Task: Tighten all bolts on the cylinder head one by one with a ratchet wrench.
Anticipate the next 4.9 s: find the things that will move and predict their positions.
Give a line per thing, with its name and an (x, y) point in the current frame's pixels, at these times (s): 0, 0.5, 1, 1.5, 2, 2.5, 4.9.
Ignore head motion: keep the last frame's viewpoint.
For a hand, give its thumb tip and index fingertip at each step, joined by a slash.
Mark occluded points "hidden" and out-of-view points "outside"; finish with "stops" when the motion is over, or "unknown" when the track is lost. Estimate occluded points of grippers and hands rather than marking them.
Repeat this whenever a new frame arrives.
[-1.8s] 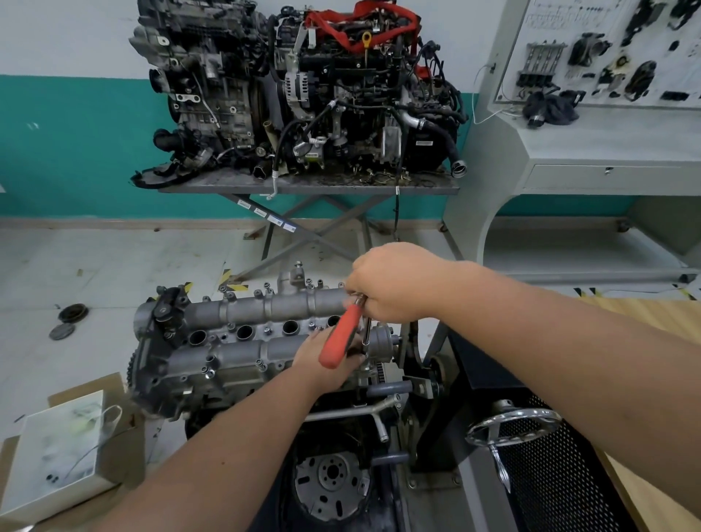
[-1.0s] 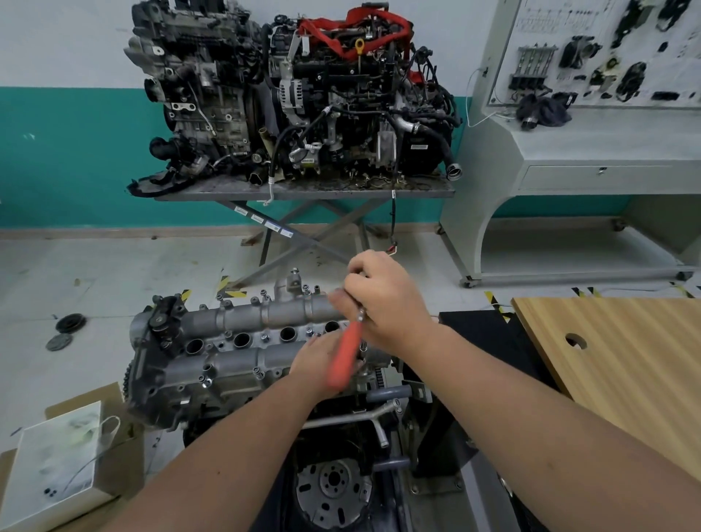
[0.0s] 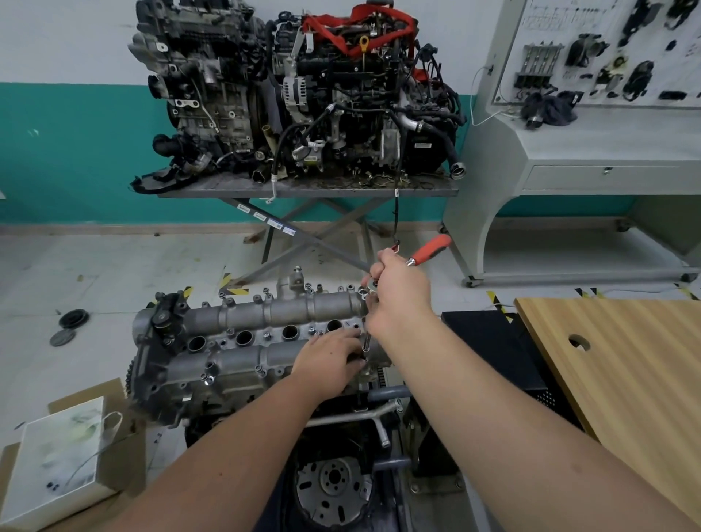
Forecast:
red-handled ratchet wrench with extension: (410, 263) (356, 256) (349, 260) (353, 263) (356, 261) (414, 285) (318, 292)
left hand: (363, 358)/(363, 351) (364, 359)/(359, 362) (364, 358)/(361, 358) (364, 357)/(360, 358) (364, 358)/(363, 358) (363, 359)/(361, 357) (340, 258)/(363, 263)
right hand: (378, 257)/(374, 255) (337, 261)/(340, 263) (336, 263)/(332, 272) (365, 277)/(339, 280) (357, 284)/(356, 276) (385, 254)/(360, 252) (362, 352)/(367, 342)

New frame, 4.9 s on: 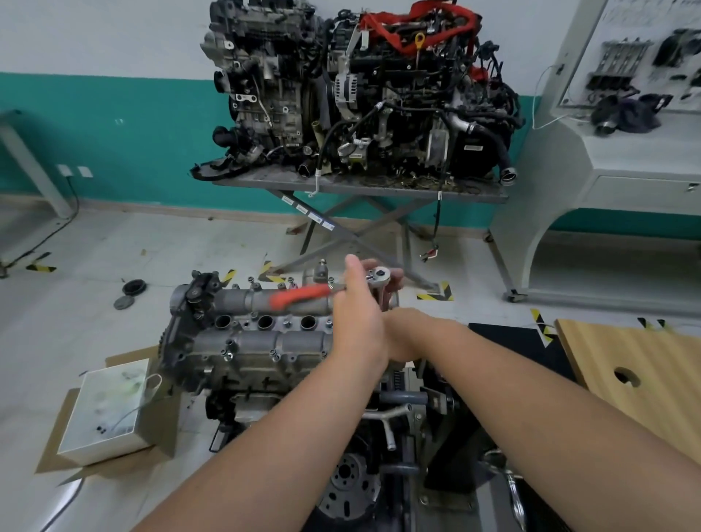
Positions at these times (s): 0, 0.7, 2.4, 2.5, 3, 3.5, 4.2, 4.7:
red-handled ratchet wrench with extension: (334, 287) (388, 324) (370, 253) (383, 256) (414, 269) (338, 288) (403, 264) (358, 300)
left hand: (356, 256)/(380, 263) (424, 308)/(393, 300) (366, 254)/(377, 271) (370, 253)/(380, 269) (407, 278)/(396, 285) (359, 251)/(398, 263) (405, 270)/(393, 283) (380, 258)/(398, 255)

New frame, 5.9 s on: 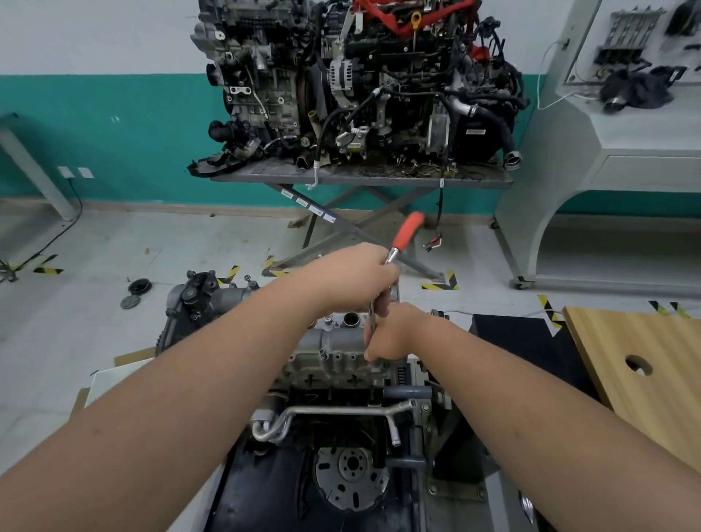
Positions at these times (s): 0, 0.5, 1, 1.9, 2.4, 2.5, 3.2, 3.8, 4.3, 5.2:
red-handled ratchet wrench with extension: (391, 256) (400, 305) (333, 266) (392, 251) (421, 301) (423, 300) (355, 252) (417, 262) (376, 304) (428, 286)
left hand: (393, 267)/(391, 284) (433, 290)/(388, 292) (362, 244)/(383, 253) (395, 261)/(391, 281) (449, 294)/(397, 289) (451, 295)/(401, 289) (369, 243)/(388, 269) (415, 261)/(398, 279) (375, 240)/(398, 255) (420, 287)/(396, 284)

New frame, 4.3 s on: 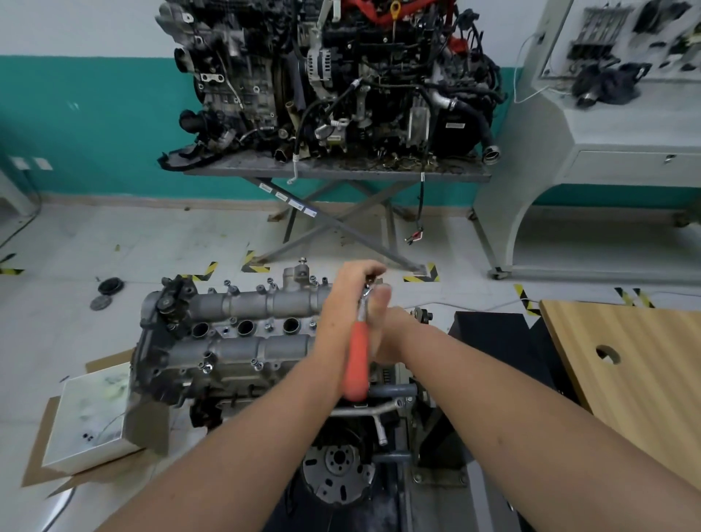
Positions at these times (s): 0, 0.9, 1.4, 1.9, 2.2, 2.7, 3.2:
red-handled ratchet wrench with extension: (363, 313) (414, 292) (377, 279) (339, 266) (345, 264) (401, 264) (373, 312)
left hand: (362, 253)/(384, 265) (407, 295)/(382, 293) unknown
right hand: (359, 342)/(355, 318) (351, 342)/(364, 346) unknown

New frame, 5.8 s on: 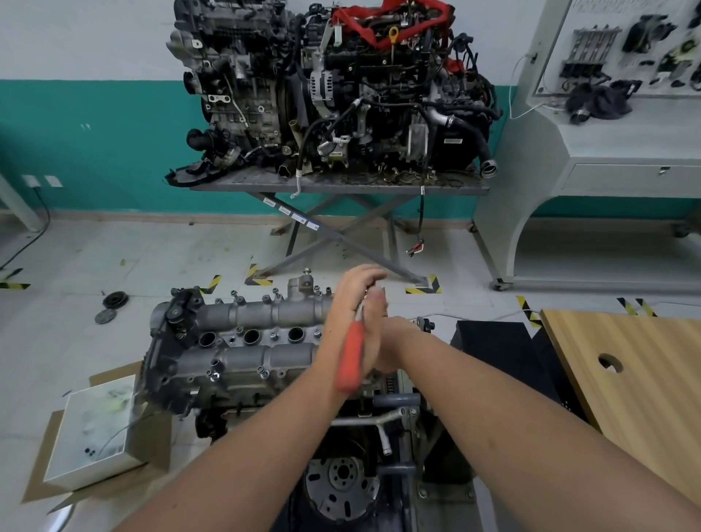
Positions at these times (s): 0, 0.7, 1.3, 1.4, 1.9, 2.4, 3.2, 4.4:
red-handled ratchet wrench with extension: (359, 315) (351, 260) (396, 306) (389, 313) (337, 269) (390, 267) (325, 282) (408, 312)
left hand: (375, 276)/(389, 272) (362, 271)/(372, 287) (415, 295)/(381, 291) (407, 293)/(390, 273) (353, 264)/(368, 274) (390, 268)/(373, 286) (342, 263)/(372, 269) (403, 304)/(381, 301)
right hand: (369, 340)/(365, 342) (352, 351)/(369, 351) (357, 324)/(352, 320) (368, 303)/(353, 308) (354, 350)/(372, 350) (351, 350)/(367, 348) (366, 351)/(376, 353) (356, 346)/(362, 339)

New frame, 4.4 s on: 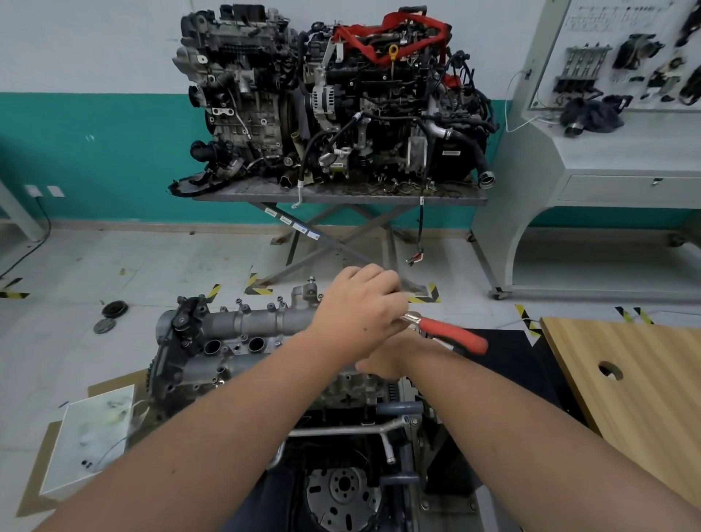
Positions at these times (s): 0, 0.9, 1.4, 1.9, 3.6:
red-handled ratchet wrench with extension: (412, 319) (359, 270) (412, 302) (371, 322) (332, 305)
left hand: (408, 310)/(386, 308) (370, 267)/(380, 283) (402, 310)/(396, 312) (395, 284)/(403, 280) (352, 273)/(392, 286)
right hand: (361, 353)/(366, 346) (356, 359)/(375, 356) (360, 360)/(375, 356) (374, 359)/(369, 354) (364, 359)/(375, 354)

